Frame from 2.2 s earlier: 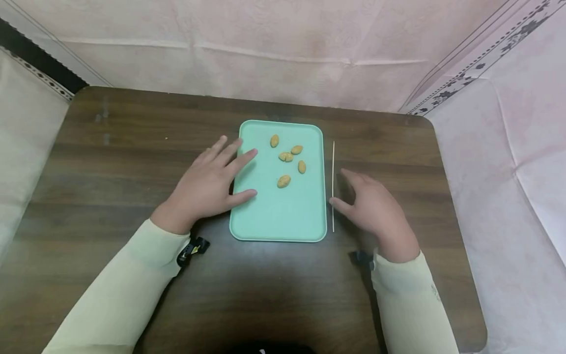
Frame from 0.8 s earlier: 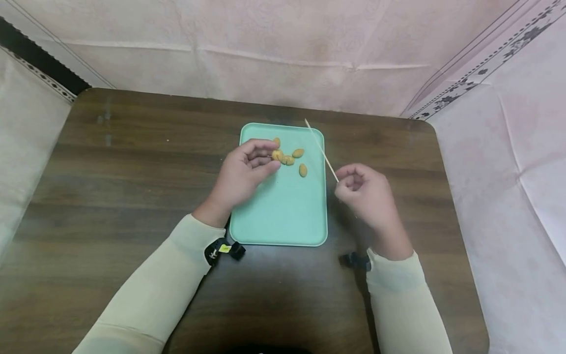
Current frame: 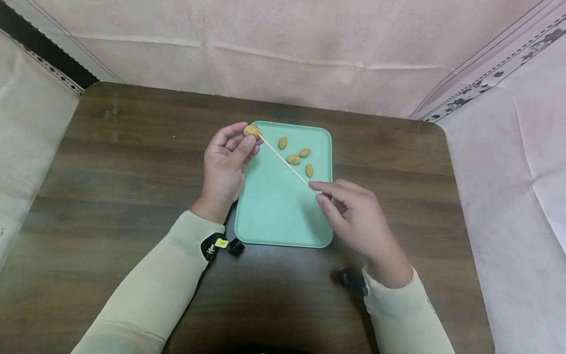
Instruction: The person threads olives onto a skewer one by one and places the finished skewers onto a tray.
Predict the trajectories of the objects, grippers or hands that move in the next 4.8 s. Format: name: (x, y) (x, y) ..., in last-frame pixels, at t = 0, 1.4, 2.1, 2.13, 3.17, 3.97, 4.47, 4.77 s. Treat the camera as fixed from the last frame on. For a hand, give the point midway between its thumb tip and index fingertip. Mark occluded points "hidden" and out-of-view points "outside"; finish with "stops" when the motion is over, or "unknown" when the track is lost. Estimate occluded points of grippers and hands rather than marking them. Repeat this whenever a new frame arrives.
thin wooden skewer: (296, 173) (277, 185) (281, 180) (281, 179) (282, 162) (298, 152) (323, 152) (338, 148)
yellow-brown olive: (251, 131) (241, 132) (244, 133) (244, 133) (271, 150) (305, 175) (331, 164) (348, 158)
left hand: (248, 130) (240, 135) (241, 137) (241, 137) (264, 154) (304, 181) (316, 171) (309, 170)
right hand: (311, 192) (287, 202) (290, 197) (290, 197) (294, 188) (312, 179) (337, 171) (352, 166)

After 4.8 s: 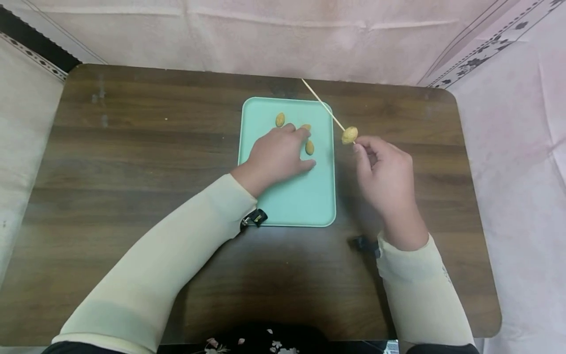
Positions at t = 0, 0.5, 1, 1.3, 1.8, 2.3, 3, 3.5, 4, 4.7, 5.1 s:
thin wooden skewer: (339, 124) (336, 122) (311, 134) (303, 145) (300, 148) (302, 151) (300, 152) (297, 153) (317, 138) stops
yellow-brown olive: (349, 135) (348, 137) (330, 154) (321, 167) (319, 171) (318, 171) (315, 171) (312, 173) (328, 157) stops
yellow-brown olive: (310, 148) (304, 131) (261, 113) (249, 109) (248, 109) (262, 119) (304, 153) (307, 158) (322, 145) stops
left hand: (308, 150) (305, 134) (261, 113) (253, 112) (247, 112) (263, 122) (299, 158) (306, 160) (296, 136) (293, 141) (285, 132)
right hand: (354, 143) (353, 145) (335, 163) (332, 171) (331, 174) (330, 176) (326, 176) (322, 178) (338, 162) stops

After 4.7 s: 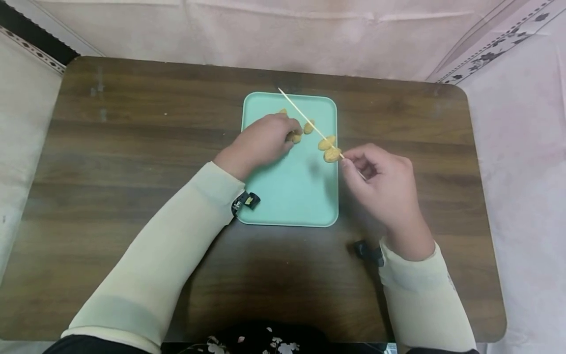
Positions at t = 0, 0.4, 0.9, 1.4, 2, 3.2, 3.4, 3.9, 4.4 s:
thin wooden skewer: (322, 136) (318, 136) (303, 152) (299, 154) (298, 156) (308, 143) (322, 134) (326, 130) (325, 129)
yellow-brown olive: (333, 154) (330, 157) (317, 170) (313, 172) (313, 172) (321, 162) (332, 155) (336, 151) (335, 152)
yellow-brown olive: (326, 143) (324, 144) (309, 159) (305, 162) (305, 161) (315, 151) (326, 142) (331, 138) (330, 139)
yellow-brown olive: (295, 138) (287, 130) (255, 119) (252, 119) (269, 131) (305, 144) (317, 133) (323, 128) (322, 129)
yellow-brown olive: (309, 127) (309, 127) (309, 127) (309, 127) (309, 127) (309, 127) (309, 127) (311, 126) (288, 123)
left hand: (295, 139) (287, 129) (254, 119) (251, 119) (265, 138) (304, 143) (311, 132) (315, 129) (289, 120)
right hand: (343, 159) (341, 162) (330, 174) (325, 176) (324, 177) (334, 166) (342, 160) (346, 156) (345, 157)

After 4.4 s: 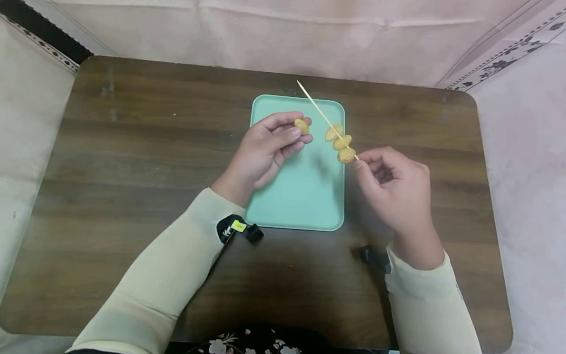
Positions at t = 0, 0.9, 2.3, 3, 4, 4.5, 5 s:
thin wooden skewer: (337, 133) (301, 156) (304, 153) (304, 154) stops
yellow-brown olive: (347, 155) (320, 177) (315, 174) stops
yellow-brown olive: (342, 143) (312, 165) (309, 162) stops
yellow-brown olive: (334, 133) (303, 158) (301, 153) (300, 153) (298, 157) stops
yellow-brown olive: (302, 126) (249, 116) (289, 142) (270, 126) (251, 115) stops
left hand: (301, 123) (247, 115) (280, 145) (261, 128) (247, 117) stops
right hand: (357, 161) (332, 181) (327, 179) stops

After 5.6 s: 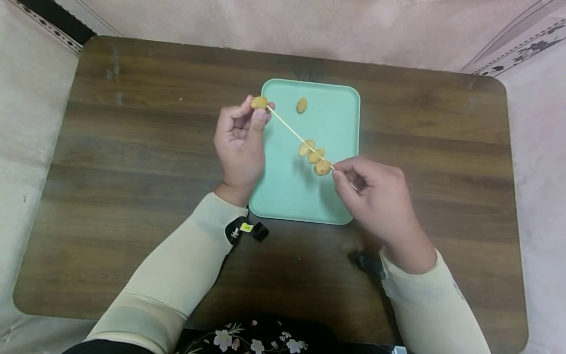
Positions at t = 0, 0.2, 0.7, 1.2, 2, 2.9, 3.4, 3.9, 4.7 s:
thin wooden skewer: (311, 148) (310, 149) (306, 140) (314, 136) (345, 126) (339, 134) (323, 142) stops
yellow-brown olive: (322, 167) (319, 168) (316, 163) (322, 160) (359, 138) (358, 145) (345, 154) (344, 155) (338, 154)
yellow-brown olive: (316, 155) (313, 156) (311, 151) (318, 147) (350, 131) (345, 140) (332, 151) (331, 150) (326, 149)
yellow-brown olive: (306, 148) (305, 147) (304, 141) (310, 137) (341, 123) (336, 132) (322, 143) (322, 143) (316, 142)
yellow-brown olive: (259, 102) (259, 102) (285, 117) (301, 127) (335, 110) (328, 120) (313, 132) stops
yellow-brown olive: (302, 105) (302, 105) (302, 105) (302, 105) (302, 105) (282, 105) (268, 101) (270, 104) (298, 125)
left hand: (257, 105) (256, 106) (278, 119) (294, 131) (290, 115) (281, 102) (267, 101) (268, 106) (297, 128)
right hand: (334, 173) (331, 174) (328, 171) (332, 168) (365, 145) (363, 155) (351, 164) (349, 163) (342, 165)

